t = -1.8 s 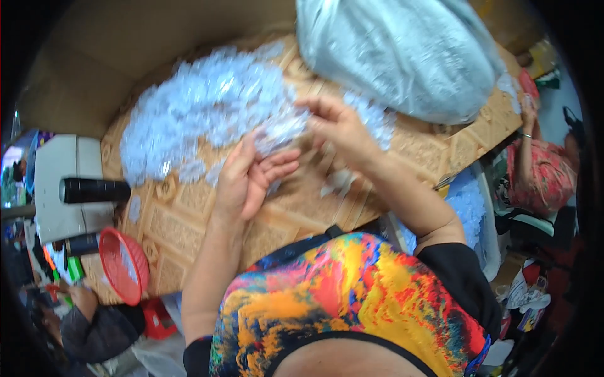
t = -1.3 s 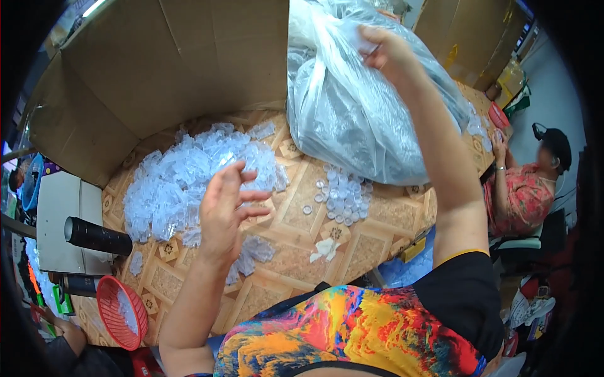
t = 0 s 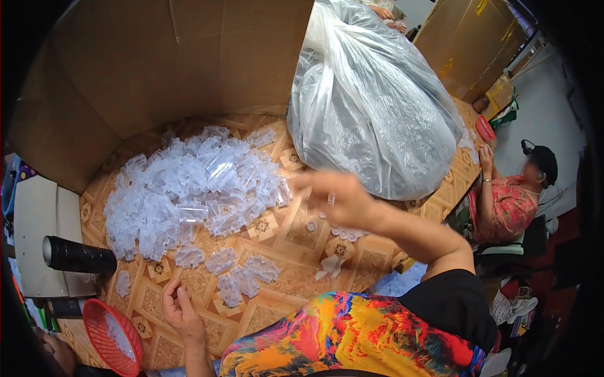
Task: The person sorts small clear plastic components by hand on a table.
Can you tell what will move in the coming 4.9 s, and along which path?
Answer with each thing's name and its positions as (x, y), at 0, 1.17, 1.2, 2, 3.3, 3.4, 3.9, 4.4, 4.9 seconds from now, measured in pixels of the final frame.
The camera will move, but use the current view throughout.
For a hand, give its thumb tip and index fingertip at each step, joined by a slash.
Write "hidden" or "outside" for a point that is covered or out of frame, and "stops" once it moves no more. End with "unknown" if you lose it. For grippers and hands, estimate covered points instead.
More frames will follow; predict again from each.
clear plastic shell half: hidden hidden hidden (278, 342) (253, 353) (254, 353) (268, 361) (272, 356) (264, 322)
clear plastic shell half: hidden hidden hidden hidden (265, 339) (267, 339) (276, 365) (284, 357) (294, 328)
left hand: (178, 291)/(177, 283) (257, 350)/(253, 344) (255, 350)/(251, 344) (291, 350)/(272, 342) (267, 355)/(239, 347) (272, 357)/(243, 346) (284, 369)/(256, 354) (285, 364)/(258, 346) (278, 329)/(247, 309)
right hand: (308, 190)/(298, 176) (253, 293)/(245, 290) (252, 293)/(243, 288) (287, 339)/(280, 337) (271, 335)/(258, 325) (274, 336)/(256, 325) (285, 369)/(268, 348) (290, 360)/(277, 343) (285, 278)/(275, 269)

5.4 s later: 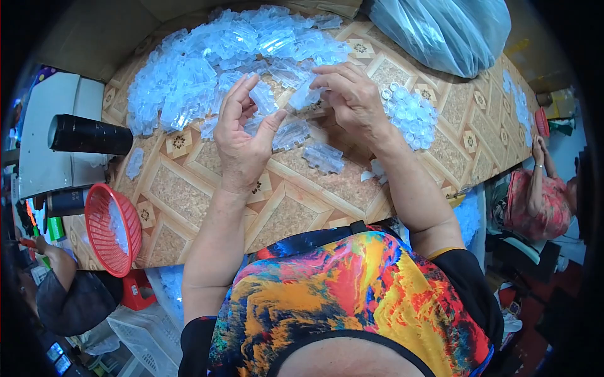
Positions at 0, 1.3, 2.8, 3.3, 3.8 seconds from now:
clear plastic shell half: (263, 98) (221, 115) (281, 93) (272, 90) (272, 94)
clear plastic shell half: hidden (269, 95) (293, 91) hidden hidden
left hand: (284, 113)/(258, 79) (239, 126)/(208, 96) (290, 121)/(268, 73) (283, 107)/(262, 76) (284, 110)/(264, 79)
right hand: (332, 92)/(320, 86) (282, 107)/(278, 101) (295, 125)/(295, 67) (354, 53)/(360, 38) (340, 57)/(342, 48)

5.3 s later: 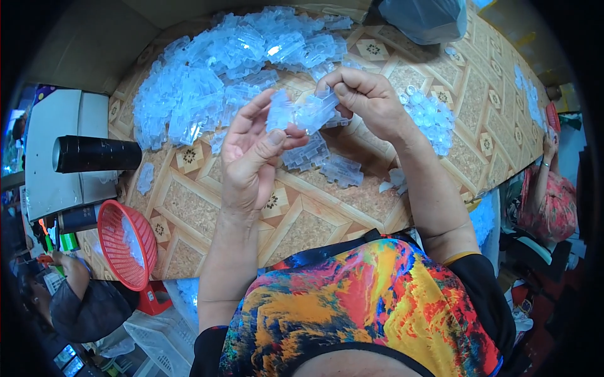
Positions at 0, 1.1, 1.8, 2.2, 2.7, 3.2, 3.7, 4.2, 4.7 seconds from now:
clear plastic shell half: (279, 113) (282, 111) (299, 116) (289, 118) (279, 122) (275, 113) (267, 102) (262, 116) (252, 132)
clear plastic shell half: (315, 109) (296, 110) (339, 107) hidden hidden hidden hidden hidden hidden
clear plastic shell half: hidden (359, 77) (354, 71) (307, 94) (288, 109) (287, 107) (295, 112) hidden hidden
clear plastic shell half: hidden hidden hidden hidden hidden hidden hidden (319, 63) (317, 125)
left hand: (281, 132)/(272, 92) (296, 133)/(268, 85) (308, 136)/(289, 97) (303, 140)/(280, 94) (293, 142)/(269, 91) (290, 140)/(263, 86) (275, 124)/(254, 86) (277, 130)/(255, 98) (257, 144)/(246, 110)
right hand: (331, 88)/(318, 92) (309, 146)/(287, 87) (356, 83)/(358, 68) (307, 106)/(304, 84) (296, 113)/(286, 94) (299, 146)/(288, 68) (300, 144)/(285, 88) (344, 68)/(330, 51) (337, 118)/(324, 111)

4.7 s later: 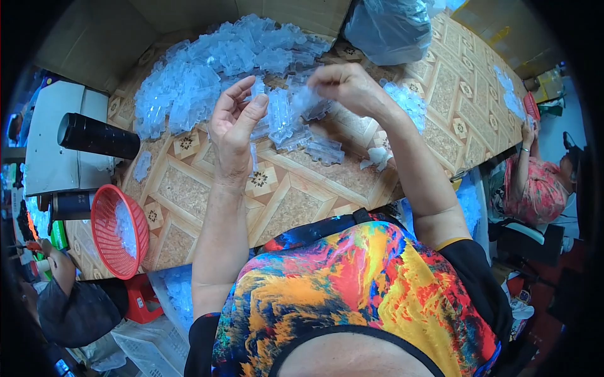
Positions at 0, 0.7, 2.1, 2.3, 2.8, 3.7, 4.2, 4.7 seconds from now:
clear plastic shell half: (258, 92) (260, 92) (276, 81) (285, 84) (292, 89) (284, 86) (266, 95) (272, 97)
clear plastic shell half: hidden hidden hidden hidden hidden (316, 46) (319, 78) (318, 78)
left hand: (262, 98)/(253, 79) (265, 97)/(255, 79) (291, 100)/(264, 64) (296, 107)/(280, 65) (301, 111)/(292, 70) (292, 105)/(280, 70) (280, 113)/(266, 80) (286, 118)/(270, 79)
right hand: (322, 92)/(311, 87) (306, 92)/(308, 77) (293, 114)/(283, 54) (299, 114)/(286, 58) (304, 117)/(290, 61) (327, 57)/(319, 43) (337, 80)/(323, 64) (323, 88)/(320, 66)

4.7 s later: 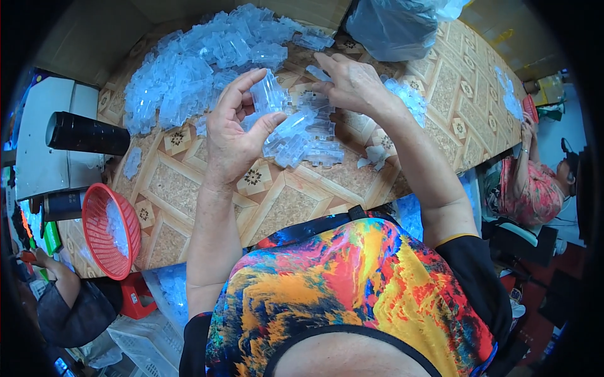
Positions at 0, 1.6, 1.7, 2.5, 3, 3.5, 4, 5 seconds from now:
clear plastic shell half: (268, 94) (274, 81) (274, 81) (259, 94) (262, 95) (258, 95) (265, 98) (327, 189)
clear plastic shell half: (318, 74) (284, 80) (285, 80) hidden hidden hidden hidden hidden
clear plastic shell half: hidden hidden hidden (315, 56) (327, 67) (304, 69) (308, 69) (333, 183)
left hand: (283, 117)/(266, 75) (287, 104)/(260, 59) (288, 103)/(260, 59) (277, 103)/(256, 76) (280, 102)/(259, 76) (273, 102)/(255, 75) (281, 108)/(264, 78) (335, 216)/(316, 171)
right hand: (323, 84)/(320, 60) (290, 108)/(283, 57) (290, 109)/(282, 58) (319, 67)/(316, 47) (344, 63)/(337, 46) (319, 70)/(312, 57) (327, 74)/(312, 61) (339, 207)/(338, 172)

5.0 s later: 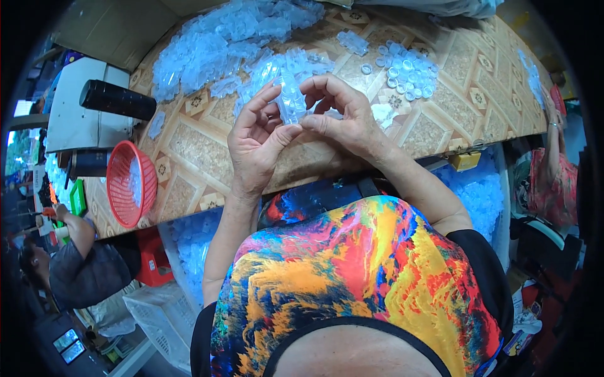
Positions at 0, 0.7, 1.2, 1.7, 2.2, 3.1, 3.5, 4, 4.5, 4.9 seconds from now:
clear plastic shell half: (289, 101) (307, 117) (309, 120) (309, 121) (311, 123) (310, 124) (310, 126) (311, 118) stops
clear plastic shell half: (296, 98) (312, 116) (313, 119) (313, 120) (314, 123) (313, 123) (313, 125) (314, 118) stops
left hand: (299, 129)/(278, 85) (312, 144)/(296, 104) (313, 149)/(299, 111) (312, 150)/(298, 113) (312, 150)/(300, 116) (312, 151)/(300, 117) (314, 151)/(299, 117) (316, 143)/(293, 101) stops
right hand: (304, 121)/(303, 90) (319, 149)/(306, 94) (318, 148)/(309, 95) (320, 150)/(307, 97) (322, 147)/(308, 99) (322, 148)/(308, 99) (320, 150)/(306, 102) (319, 145)/(310, 92) stops

